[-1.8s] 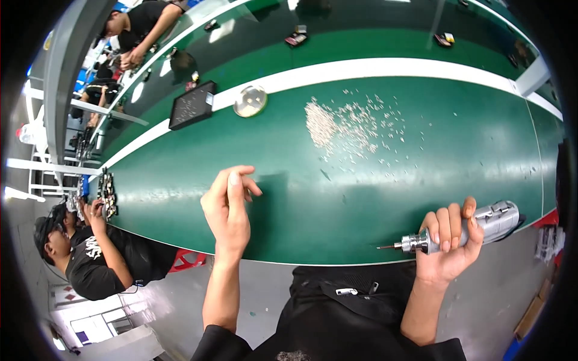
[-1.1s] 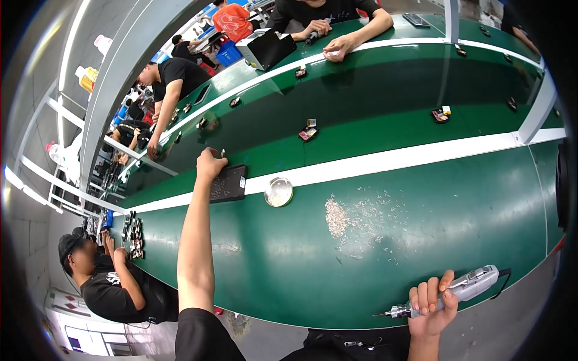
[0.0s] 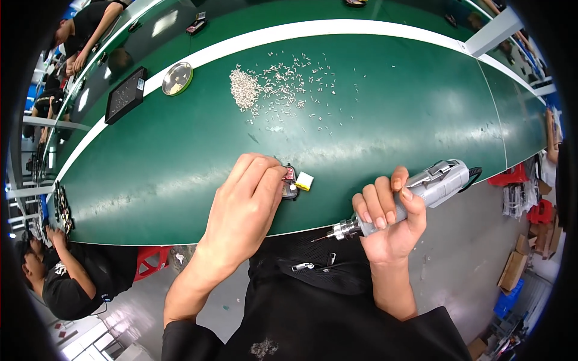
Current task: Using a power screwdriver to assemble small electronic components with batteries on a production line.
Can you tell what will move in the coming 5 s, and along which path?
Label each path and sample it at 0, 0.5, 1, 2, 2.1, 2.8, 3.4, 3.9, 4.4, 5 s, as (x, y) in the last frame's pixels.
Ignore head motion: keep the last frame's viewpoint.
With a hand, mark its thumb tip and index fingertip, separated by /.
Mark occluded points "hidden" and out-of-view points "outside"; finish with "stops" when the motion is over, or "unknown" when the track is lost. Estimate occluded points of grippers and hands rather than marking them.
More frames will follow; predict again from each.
silver power screwdriver: (411, 196) (377, 233) (424, 189) (397, 179) (397, 180) (443, 166) (437, 167) (439, 170) (440, 195) (436, 201)
small black electronic component with battery: (290, 182) (320, 199) (320, 206) (323, 206) (321, 205) (79, 181) stops
left hand: (279, 186)/(284, 173) (304, 226)/(306, 199) (296, 236)/(304, 204) (302, 224)/(309, 205) (300, 224)/(306, 204) (143, 171)/(126, 157) (243, 127)/(245, 118) (232, 139)/(232, 148) (313, 225)/(315, 227) (313, 224)/(318, 227)
right hand: (405, 190)/(399, 188) (338, 238)/(335, 232) (433, 177)/(416, 172) (346, 195)/(360, 187) (337, 209)/(351, 197) (442, 161)/(436, 162) (435, 161)/(428, 163) (438, 162)/(432, 164) (471, 181)/(461, 176) (470, 189)/(459, 180)

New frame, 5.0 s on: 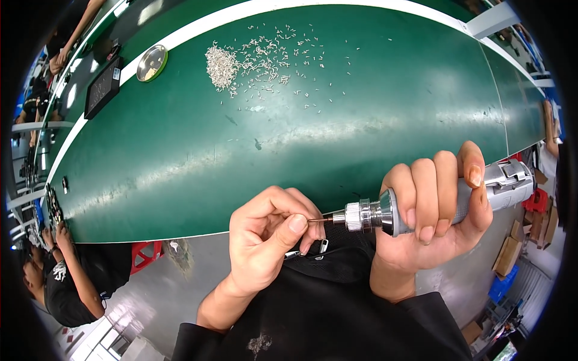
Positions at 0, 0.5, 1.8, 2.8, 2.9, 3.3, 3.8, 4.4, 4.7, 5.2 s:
silver power screwdriver: (447, 199) (429, 171) (424, 159) (420, 165) (416, 172) (400, 204) (384, 214) (430, 163) (415, 156) (420, 185)
small black electronic component with battery: (115, 51) hidden (104, 63) (289, 166) (288, 167) (291, 171) (318, 192) (322, 196) (327, 197) (329, 192)
left hand: (302, 219)/(307, 222) (319, 204)/(313, 194) (105, 65)/(97, 64) (267, 190)/(293, 161) (266, 188)/(289, 158) (272, 182)/(285, 157) (297, 205)/(310, 184) (289, 217)/(305, 187) (292, 213)/(306, 187) (294, 214)/(305, 185)
right hand: (487, 188)/(475, 176) (460, 152)/(450, 147) (411, 155)/(404, 151) (418, 154)/(409, 154) unknown

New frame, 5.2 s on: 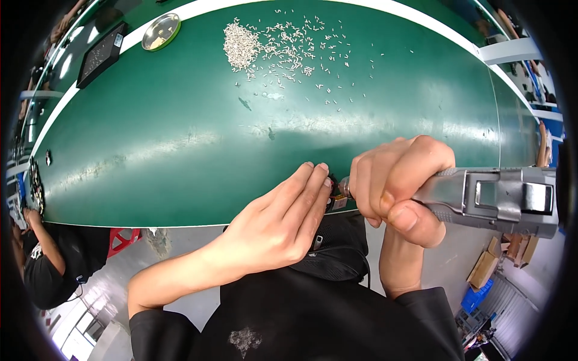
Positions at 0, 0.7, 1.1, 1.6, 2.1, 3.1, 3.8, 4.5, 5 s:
silver power screwdriver: (452, 197) (462, 185) (447, 182) (447, 185) (454, 188) (458, 209) (426, 184) (424, 180) (431, 176)
small black electronic component with battery: (332, 191) (53, 164) stops
small black electronic component with battery: outside outside outside outside outside outside outside (104, 14) (275, 155)
left hand: (300, 210)/(316, 182) (114, 147)/(88, 126) (246, 107)/(252, 89) (243, 102)/(247, 95) (272, 178)/(278, 179) (320, 213)/(319, 213) (97, 31)/(96, 31) (117, 23)/(111, 17) (258, 175)/(290, 136)
right hand: (392, 210)/(397, 190) (464, 198)/(460, 195) (444, 184)/(441, 182) (447, 187)/(441, 185) (461, 177)/(460, 174) (483, 206)/(479, 192) (430, 171)/(423, 171) (421, 174)/(413, 173) (424, 175)/(419, 172)

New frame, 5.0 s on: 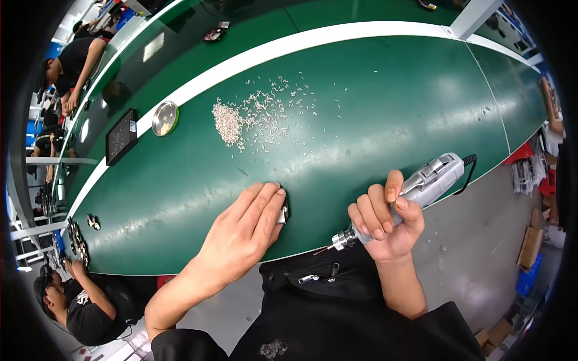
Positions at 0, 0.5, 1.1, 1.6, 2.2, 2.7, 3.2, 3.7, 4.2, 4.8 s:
silver power screwdriver: (408, 199) (400, 225) (388, 239) (437, 221) (413, 194) (411, 199) (411, 206) (412, 223) (404, 223) (404, 223)
small black electronic component with battery: (282, 206) (292, 201) (339, 219) (338, 225) (341, 226) (340, 224) (341, 225) (342, 223) (339, 224) (336, 225)
left hand: (268, 225)/(281, 194) (280, 214)/(289, 194) (324, 236)/(332, 218) (316, 249)/(325, 223) (318, 249)/(327, 221) (318, 246)/(328, 222) (326, 254)/(330, 224) (329, 250)/(330, 224) unknown
right hand: (401, 199)/(394, 198) (388, 229)/(382, 228) (355, 249)/(349, 245) (462, 214)/(445, 211) (426, 181)/(409, 184) (423, 189)/(410, 185) (430, 195)/(414, 197) (434, 220)/(428, 215) (431, 220)/(424, 216) (427, 220)/(420, 215)

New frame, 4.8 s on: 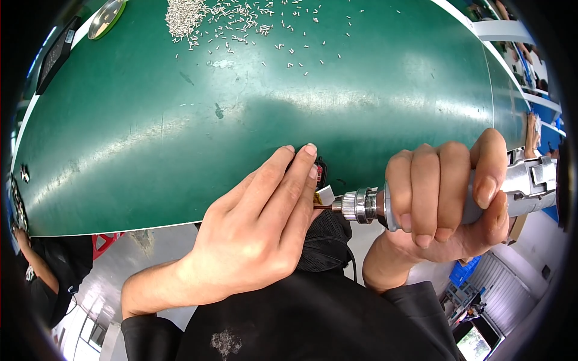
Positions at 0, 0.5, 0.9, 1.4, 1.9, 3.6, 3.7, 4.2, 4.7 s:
silver power screwdriver: (461, 197) (466, 188) (458, 160) (462, 169) (482, 190) (450, 152) (450, 155) (484, 185) (476, 204)
small black electronic component with battery: (320, 176) (320, 178) (319, 177) (325, 178) (314, 181) (19, 166) stops
left hand: (286, 209)/(304, 172) (303, 218)/(304, 175) (296, 202)/(304, 170) (299, 200)/(306, 172) (287, 202)/(297, 174) (153, 1)/(148, 4) (145, 7)/(139, 13) (251, 193)/(264, 197) (283, 222)/(298, 223)
right hand: (503, 203)/(486, 191) (507, 189)/(489, 184) (498, 150)/(477, 142) (494, 161)/(465, 160) (406, 212)/(413, 185) (445, 145)/(440, 143) (445, 146)/(441, 144) (505, 171)/(502, 165) (511, 194)/(509, 184)

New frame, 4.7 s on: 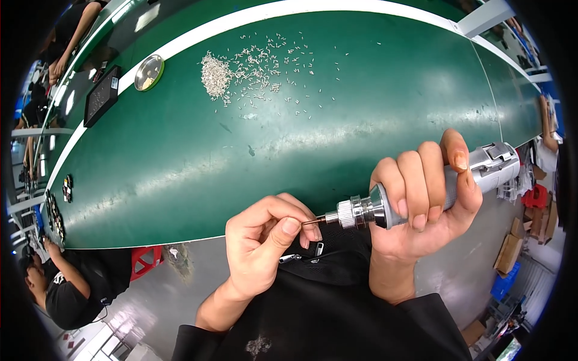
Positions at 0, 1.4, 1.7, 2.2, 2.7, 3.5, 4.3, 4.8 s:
silver power screwdriver: (435, 187) (407, 164) (407, 163) (414, 170) (407, 166) (375, 213) (396, 207) (399, 160)
small black electronic component with battery: hidden hidden (90, 77) (123, 39) (262, 163) (297, 187) (312, 195) (317, 199)
left hand: (294, 219)/(307, 223) (100, 76)/(89, 89) (97, 83)/(90, 81) (133, 74)/(131, 42) (252, 188)/(269, 156) (281, 191)/(288, 176) (287, 219)/(296, 188) (286, 218)/(299, 191)
right hand: (472, 171)/(463, 162) (400, 156)/(394, 158) (401, 157)/(395, 159) (406, 165)/(400, 164) (401, 162)/(393, 162) (346, 227)/(340, 228) (370, 227)/(364, 221) (425, 146)/(402, 141)

